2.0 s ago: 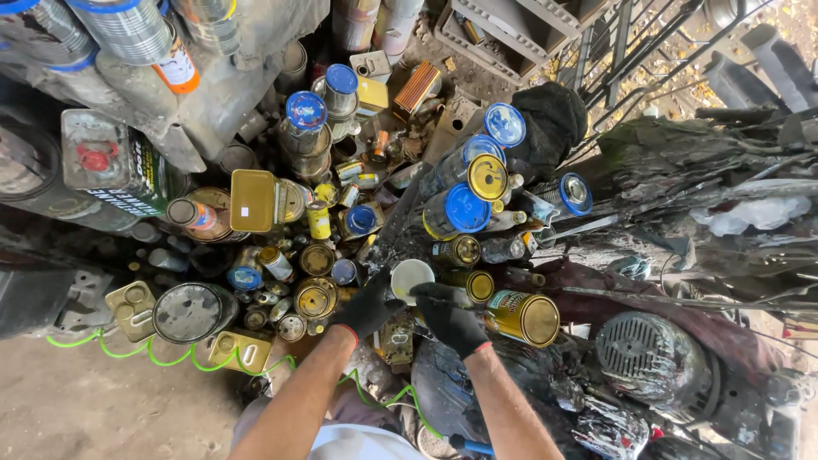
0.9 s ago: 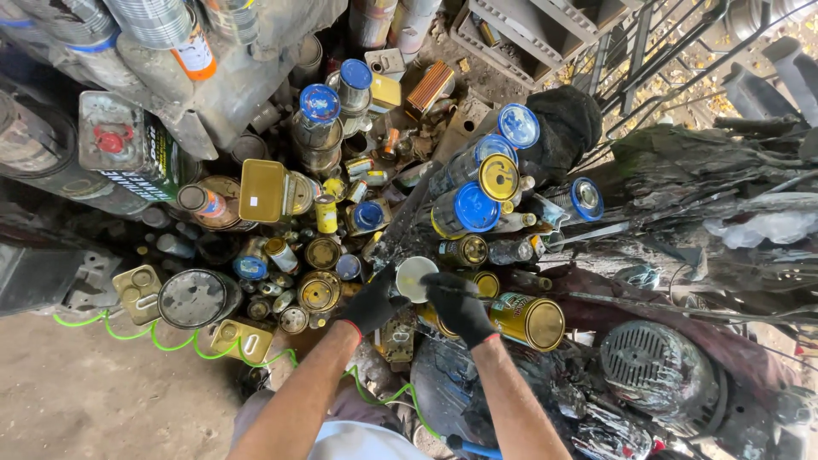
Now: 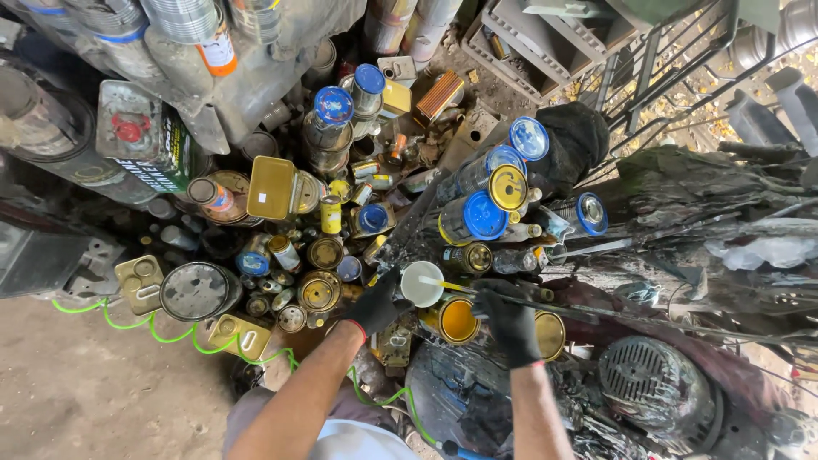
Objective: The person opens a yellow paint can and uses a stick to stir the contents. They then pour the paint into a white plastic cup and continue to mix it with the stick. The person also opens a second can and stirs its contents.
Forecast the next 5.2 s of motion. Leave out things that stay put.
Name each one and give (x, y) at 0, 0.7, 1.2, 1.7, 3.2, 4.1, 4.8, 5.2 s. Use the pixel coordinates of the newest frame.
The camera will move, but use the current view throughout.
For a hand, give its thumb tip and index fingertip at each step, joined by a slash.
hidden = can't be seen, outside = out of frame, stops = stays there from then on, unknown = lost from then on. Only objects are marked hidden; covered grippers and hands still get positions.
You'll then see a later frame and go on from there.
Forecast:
long metal stirring stick: (498, 296) (469, 294) (481, 297) (487, 304) hidden hidden (496, 311) (496, 311)
small yellow can of gray paint: (470, 258) (470, 258) (470, 258) (470, 258) (432, 333) (341, 333) (301, 361) (300, 318)
small round metal lid: (479, 257) (479, 257) (479, 257) (479, 257) (454, 353) (344, 362) (382, 438) (440, 375)
left hand: (410, 304)/(399, 268) (409, 305)/(397, 267) (413, 306)/(400, 272) (416, 304)/(408, 279) (419, 366)/(428, 287) (325, 365)/(310, 302) (316, 373)/(289, 316) (328, 346)/(312, 292)
right hand: (481, 291)/(476, 287) (442, 292)/(437, 288) (461, 290)/(455, 289) (459, 288)/(460, 290) (444, 378)/(466, 305) (318, 379)/(353, 320) (388, 430)/(418, 425) (445, 359)/(463, 358)

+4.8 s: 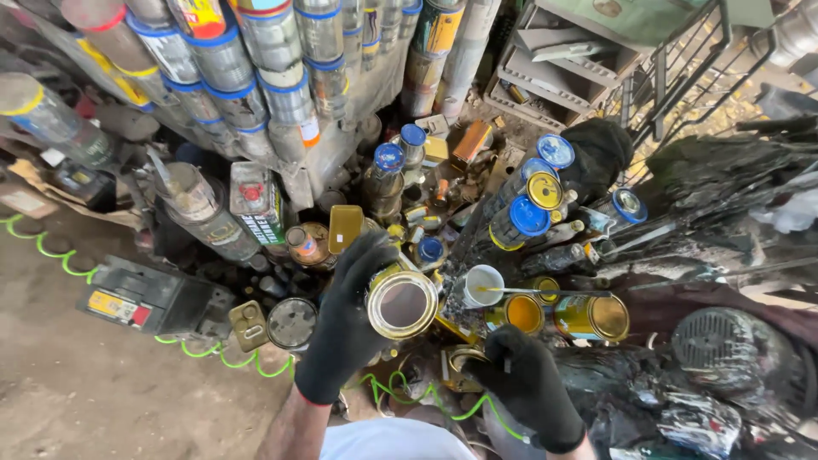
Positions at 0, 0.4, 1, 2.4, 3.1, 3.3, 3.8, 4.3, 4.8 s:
long metal stirring stick: (539, 291) (539, 291) (539, 291) (539, 291) (540, 285) (539, 287) (549, 302) (627, 318) (537, 308)
small yellow can of gray paint: (399, 300) (402, 262) (436, 241) (449, 238) (458, 259) (457, 260) (455, 258) (419, 258) (411, 260)
small round metal lid: (465, 359) (501, 318) hidden (528, 211) stops
left hand: (411, 305)/(392, 254) (418, 281)/(407, 232) (452, 264)/(431, 215) (450, 247)/(436, 191) (458, 274)/(452, 227) (459, 277)/(453, 229) (460, 275)/(451, 227) (427, 281)/(413, 232) (414, 278)/(401, 227)
right hand: (468, 370)/(492, 363) (505, 319)/(521, 317) (539, 238)/(551, 237) (523, 232)/(521, 223) (536, 287)/(527, 292) (532, 282)/(525, 289) (537, 310)/(535, 306) (644, 328)/(634, 315) (470, 299)/(468, 272)

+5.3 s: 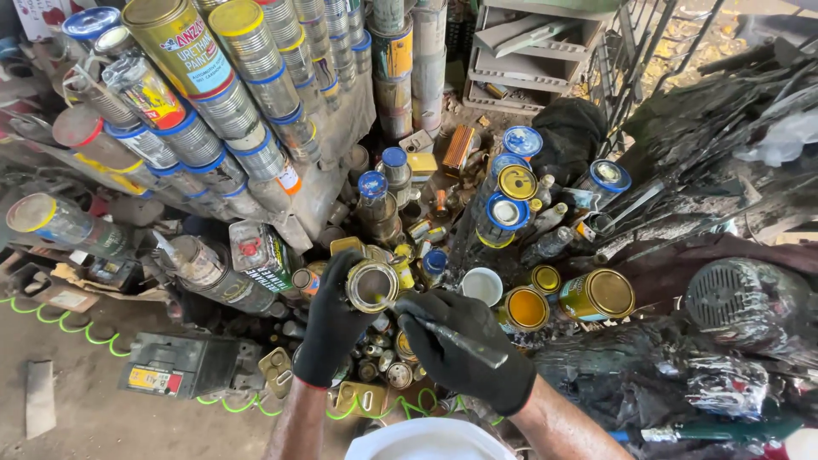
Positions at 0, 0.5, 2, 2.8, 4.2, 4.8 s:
long metal stirring stick: (444, 332) (448, 324) (470, 329) (453, 343) (425, 326) (417, 372)
small yellow can of gray paint: (371, 286) (374, 290) (391, 307) (394, 302) (363, 305) (329, 285)
left hand: (383, 300)/(355, 256) (382, 302)/(357, 257) (393, 322)/(379, 273) (398, 319)/(380, 272) (377, 320)/(354, 276) (347, 297)/(312, 253)
right hand: (408, 323)/(402, 303) (411, 319)/(404, 299) (434, 324)/(422, 313) (424, 336)/(408, 323) (388, 325)/(374, 317) (395, 361)/(370, 346)

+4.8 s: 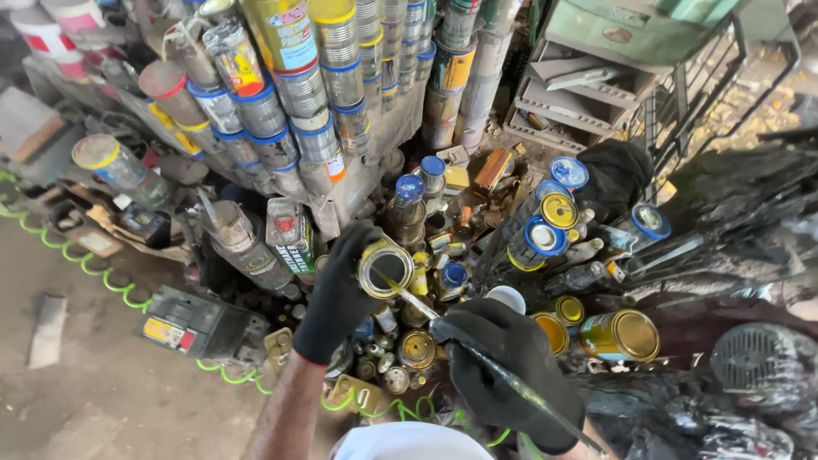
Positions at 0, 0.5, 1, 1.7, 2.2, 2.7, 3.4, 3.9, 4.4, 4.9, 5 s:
long metal stirring stick: (479, 358) (490, 360) (430, 354) (460, 397) (501, 395) (495, 407) (480, 363) (499, 347) (586, 393) (569, 423) (527, 433)
small yellow can of gray paint: (386, 270) (384, 255) (334, 322) (356, 310) (383, 286) (391, 307) (411, 325) (409, 326) (415, 330) (420, 355) (422, 377)
left hand: (398, 285)/(379, 236) (383, 272)/(378, 206) (329, 340)/(334, 282) (350, 330)/(364, 264) (381, 306)/(398, 246) (381, 323)/(402, 267) (400, 348)/(413, 293) (397, 350)/(411, 298) (413, 366)/(417, 306) (416, 382)/(418, 321) (412, 393)/(422, 340)
right hand: (458, 345)/(439, 326) (472, 348)/(451, 322) (397, 356)/(385, 338) (461, 407)/(448, 382) (513, 421)/(506, 393) (470, 395)/(455, 366) (450, 359)/(441, 345) (481, 349)/(474, 336) (630, 418)/(608, 390) outside (482, 454)/(475, 434)

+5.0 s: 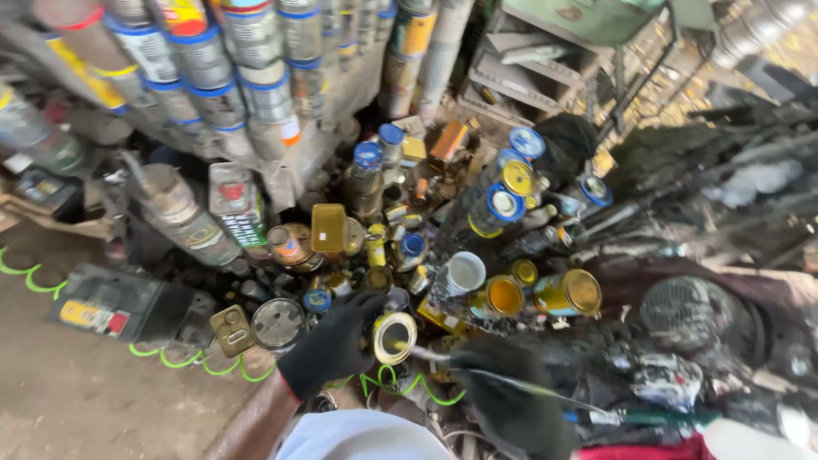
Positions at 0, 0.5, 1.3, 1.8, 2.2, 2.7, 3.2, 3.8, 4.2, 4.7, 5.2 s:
long metal stirring stick: (498, 378) (480, 355) (456, 327) (448, 326) (449, 328) (442, 329) (439, 327) (441, 325) (446, 324) stops
small yellow can of gray paint: (394, 337) (402, 335) (395, 317) (392, 318) (390, 317) (388, 324) (386, 322) (387, 316) (388, 317) (386, 313) (390, 309)
left hand: (384, 353)/(392, 301) (393, 353)/(399, 303) (383, 338)/(392, 287) (380, 336)/(386, 287) (379, 336)/(383, 286) (377, 342)/(381, 292) (377, 340)/(382, 293) (381, 339)/(381, 288) (381, 337)/(380, 286) (379, 336)/(379, 284) (382, 333)/(384, 281)
right hand: (458, 401)/(450, 384) (448, 347)/(440, 333) (441, 326)/(431, 314) (437, 327)/(424, 317) (431, 332)/(420, 322) (427, 334)/(416, 325) (428, 331)/(417, 322) (427, 330)/(416, 321) (427, 326)/(421, 315) stops

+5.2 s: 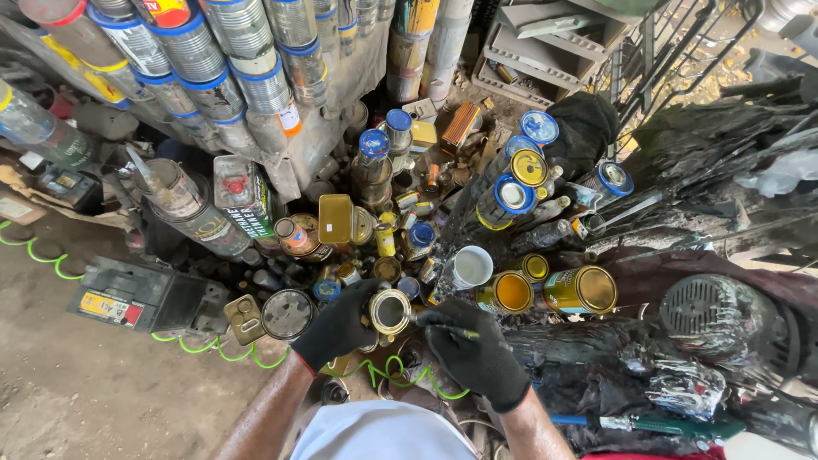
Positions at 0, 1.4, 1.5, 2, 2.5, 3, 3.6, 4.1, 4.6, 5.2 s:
long metal stirring stick: (446, 328) (485, 342) (485, 341) (477, 335) (473, 339) (468, 341) (485, 345) (512, 369) (543, 378) (597, 370)
small yellow can of gray paint: (390, 312) (420, 318) (419, 317) (417, 315) (412, 322) (407, 321) (397, 316) (396, 311) (428, 315) (449, 291)
left hand: (382, 336)/(384, 282) (406, 336)/(418, 291) (406, 335)/(418, 290) (406, 333)/(415, 288) (398, 339)/(407, 293) (395, 341)/(404, 293) (390, 340)/(394, 287) (395, 338)/(393, 288) (421, 336)/(428, 292) (444, 307)/(454, 265)
right hand: (429, 334)/(420, 323) (466, 340)/(455, 324) (465, 340)/(453, 326) (462, 336)/(452, 322) (456, 340)/(445, 327) (448, 343)/(439, 330) (465, 348)/(456, 334) (504, 378)/(500, 360) (534, 383)/(531, 369) (586, 383)/(592, 368)

